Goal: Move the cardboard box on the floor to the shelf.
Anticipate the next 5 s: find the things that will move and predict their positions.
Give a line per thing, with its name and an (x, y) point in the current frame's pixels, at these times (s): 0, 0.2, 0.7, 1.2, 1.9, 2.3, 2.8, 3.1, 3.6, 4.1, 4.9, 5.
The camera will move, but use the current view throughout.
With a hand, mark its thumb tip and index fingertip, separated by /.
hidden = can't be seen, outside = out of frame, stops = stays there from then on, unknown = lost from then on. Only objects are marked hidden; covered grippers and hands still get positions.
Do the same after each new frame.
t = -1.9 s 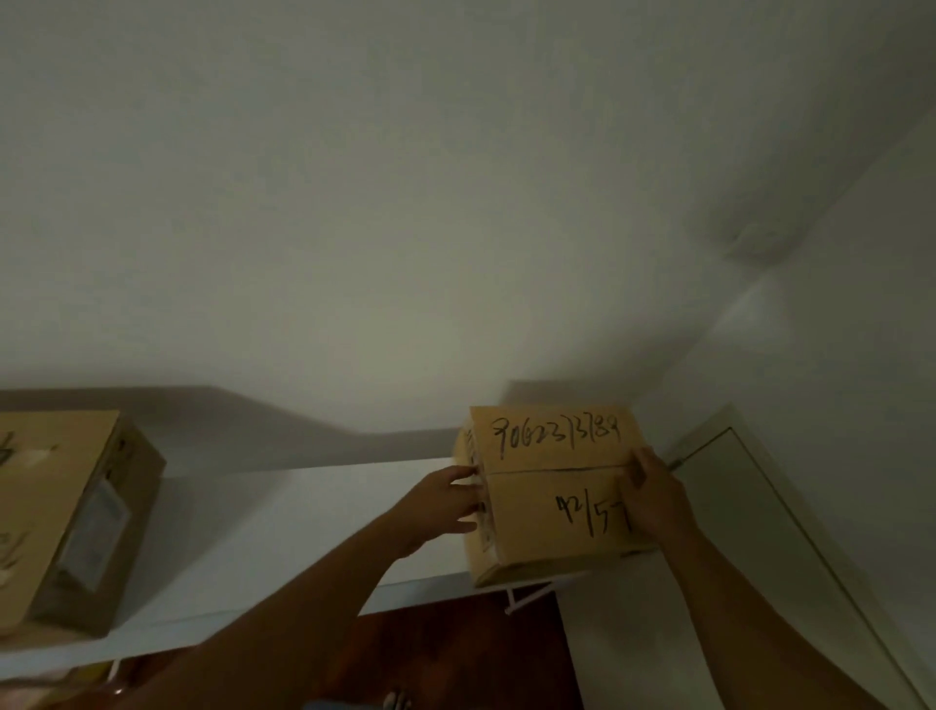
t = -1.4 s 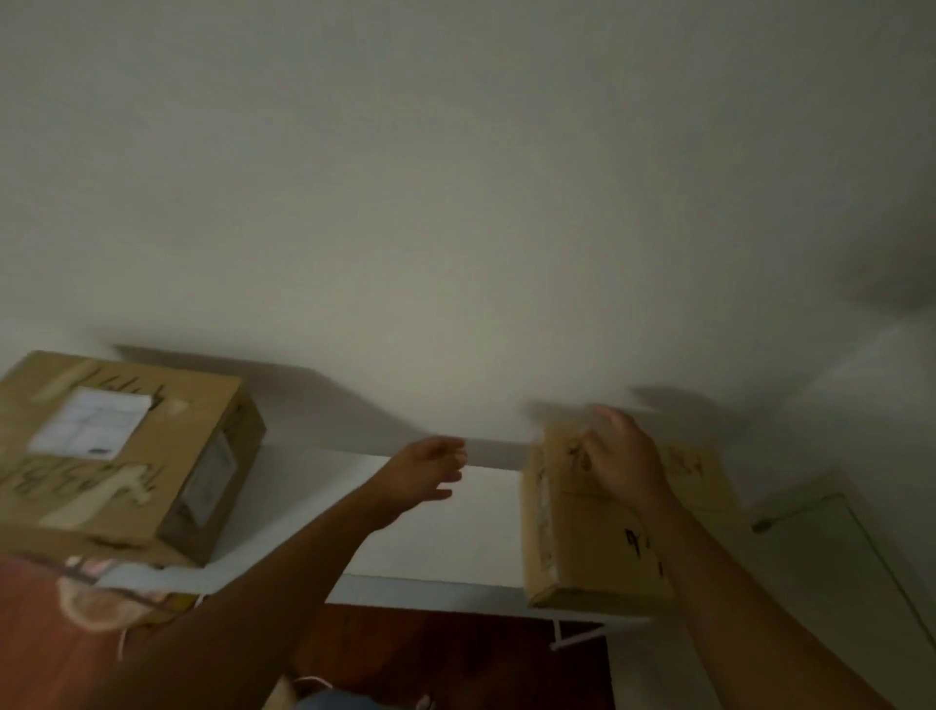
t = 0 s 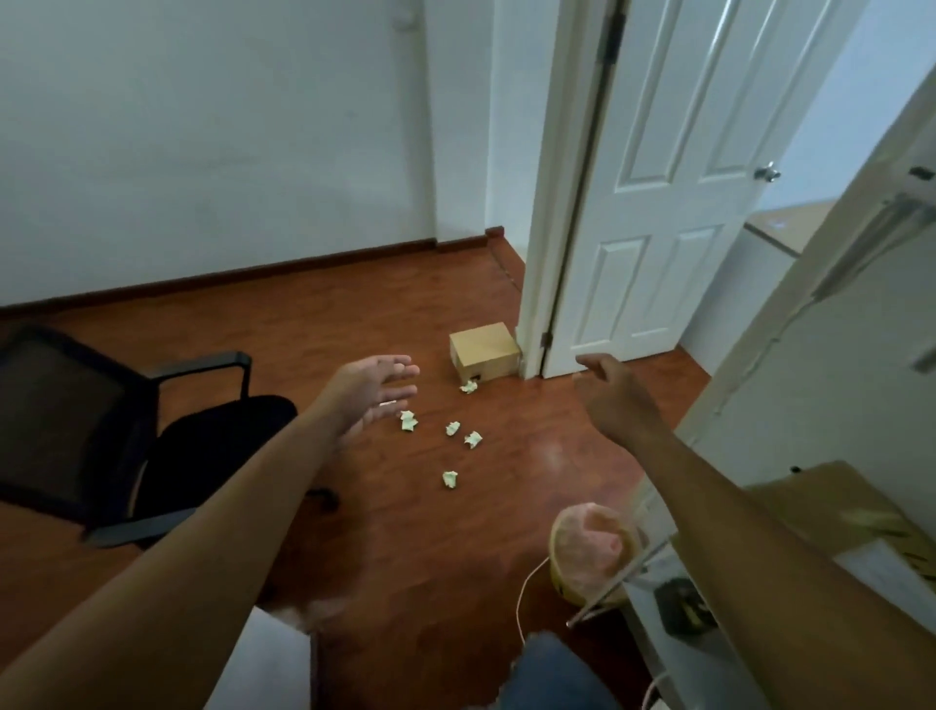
plain cardboard box: (484, 353) (484, 353) (484, 353) (484, 353) (484, 353) (484, 353) (484, 353) (485, 352) (479, 358) (466, 283) (458, 249) (464, 253)
left hand: (396, 370)/(412, 367) (379, 347)/(391, 344) (379, 266)/(381, 270) (395, 228)/(399, 235) (405, 202)/(408, 209) (421, 213)/(424, 219) (439, 277)/(440, 281) (454, 319)/(451, 323) (458, 327)/(455, 337) (437, 244)/(436, 247) (406, 183)/(405, 195) (411, 183)/(409, 195)
right hand: (576, 375)/(575, 361) (529, 345)/(531, 337) (487, 266)/(489, 264) (498, 239)/(506, 239) (485, 203)/(491, 208) (497, 213)/(499, 218) (499, 270)/(503, 275) (496, 311)/(498, 314) (487, 322)/(501, 330) (484, 241)/(496, 247) (479, 202)/(489, 213) (484, 204)/(499, 219)

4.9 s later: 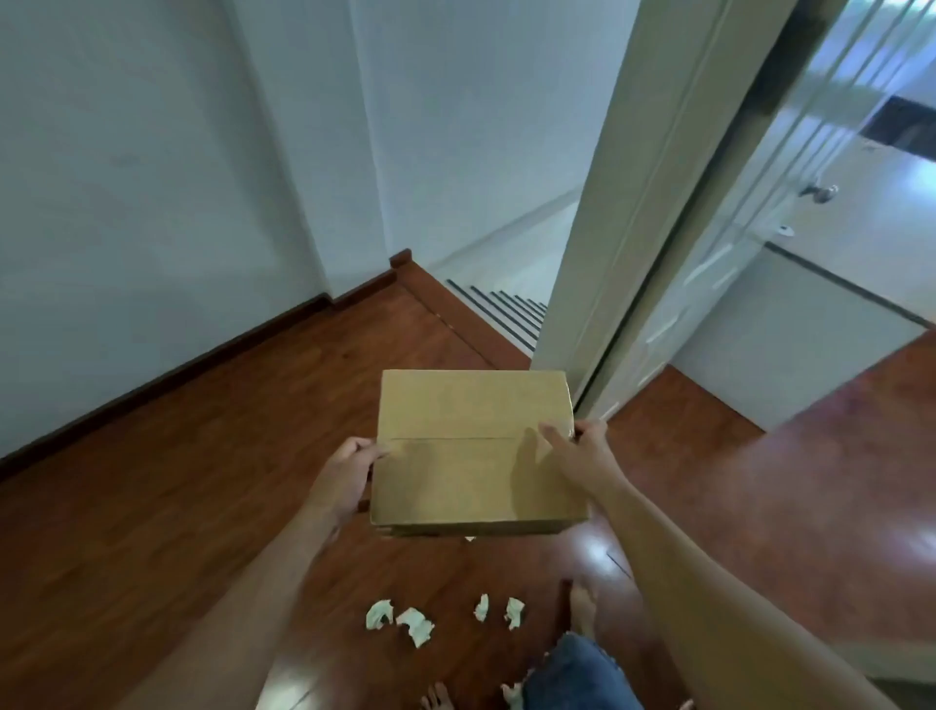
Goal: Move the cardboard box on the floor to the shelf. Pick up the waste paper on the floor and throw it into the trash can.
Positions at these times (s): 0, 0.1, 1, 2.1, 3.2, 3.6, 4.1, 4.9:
plain cardboard box: (475, 449) (493, 463) outside hidden outside outside outside outside
left hand: (387, 441)/(388, 460) (405, 451)/(404, 469) outside unknown
right hand: (545, 426)/(563, 435) (569, 444)/(597, 454) outside unknown

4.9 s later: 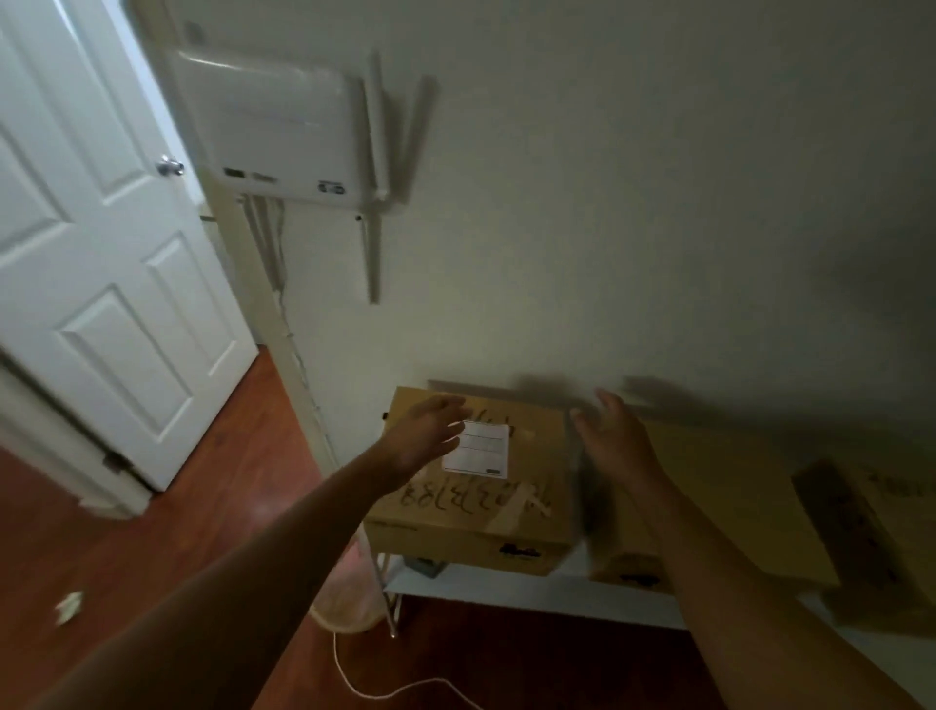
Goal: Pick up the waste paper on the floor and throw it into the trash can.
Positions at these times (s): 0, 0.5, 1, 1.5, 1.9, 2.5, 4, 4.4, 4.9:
left hand: (457, 413)/(467, 406) (125, 447)/(147, 435) outside outside outside outside outside outside unknown
right hand: (573, 411)/(595, 392) (329, 408)/(354, 385) (81, 488)/(122, 463) outside/(24, 469) outside/(23, 511) outside/(1, 631) outside outside outside

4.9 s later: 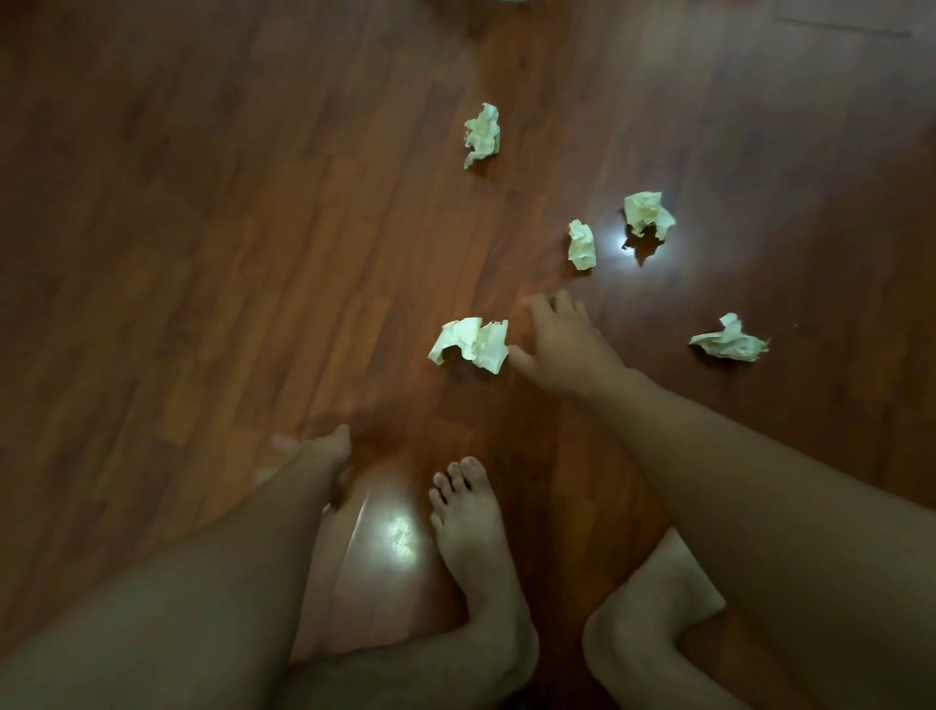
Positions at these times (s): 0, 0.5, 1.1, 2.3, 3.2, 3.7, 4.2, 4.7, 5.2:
crumpled white paper: (377, 403) (361, 426) (503, 367) outside outside outside outside stops
crumpled white paper: (471, 343) (460, 369) (571, 370) outside outside outside outside stops
crumpled white paper: (648, 215) (648, 215) (648, 215) (648, 215) (648, 215) (648, 215) (648, 215) (648, 215) (698, 240)
right hand: (510, 350)/(525, 308) (473, 397)/(460, 359) (574, 372)/(583, 340) outside outside outside outside (771, 339)/(762, 294) (781, 336)/(763, 317)

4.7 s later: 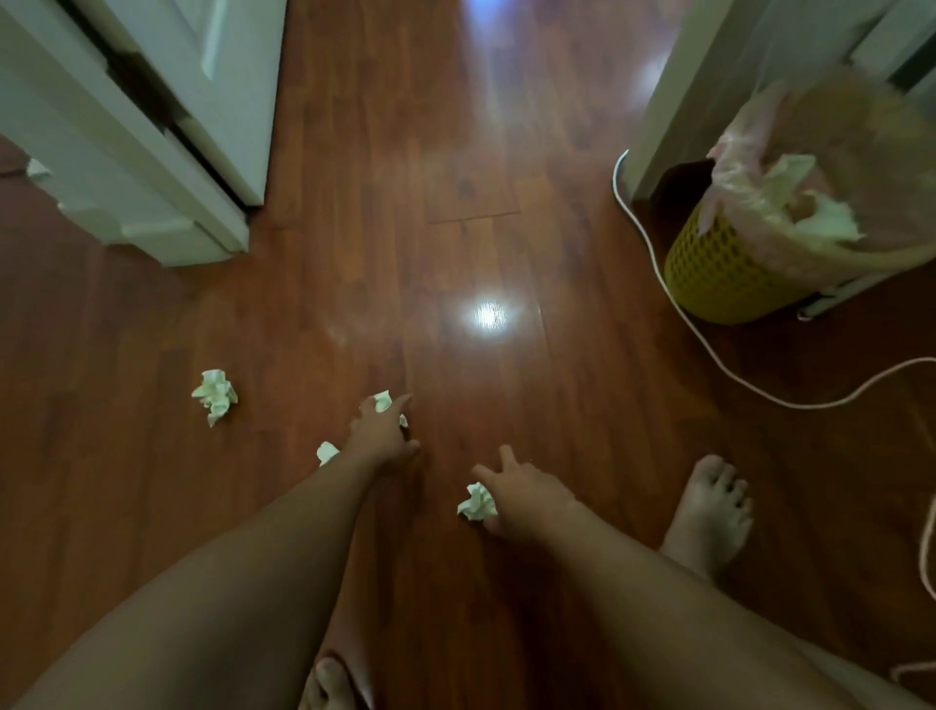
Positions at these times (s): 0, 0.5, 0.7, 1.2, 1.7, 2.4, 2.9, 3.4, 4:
crumpled white paper: (388, 405) (432, 419) (471, 370) (680, 136) (794, 115) hidden hidden hidden hidden
crumpled white paper: (477, 502) (484, 505) (534, 432) (821, 167) outside (928, 128) hidden hidden hidden
crumpled white paper: (215, 394) (215, 394) (215, 394) (215, 394) (215, 394) (215, 394) (215, 394) (239, 403) (321, 337)
crumpled white paper: (328, 452) (328, 452) (328, 452) (328, 452) (328, 452) (328, 452) (328, 452) (334, 451) (426, 327)
left hand: (419, 447)/(408, 397) (428, 433)/(441, 426) (475, 381)/(491, 376) (734, 118)/(726, 123) (857, 92)/(819, 116) (545, 115)/(524, 104) (208, 296)/(208, 291) (238, 417)/(233, 378) (327, 344)/(319, 322)
right hand: (490, 517)/(478, 468) (505, 498)/(492, 481) (541, 442)/(547, 417) (799, 194)/(817, 172) (909, 144)/(935, 142) (663, 129)/(688, 112) (337, 316)/(356, 285) (328, 466)/(330, 431) (417, 338)/(424, 311)

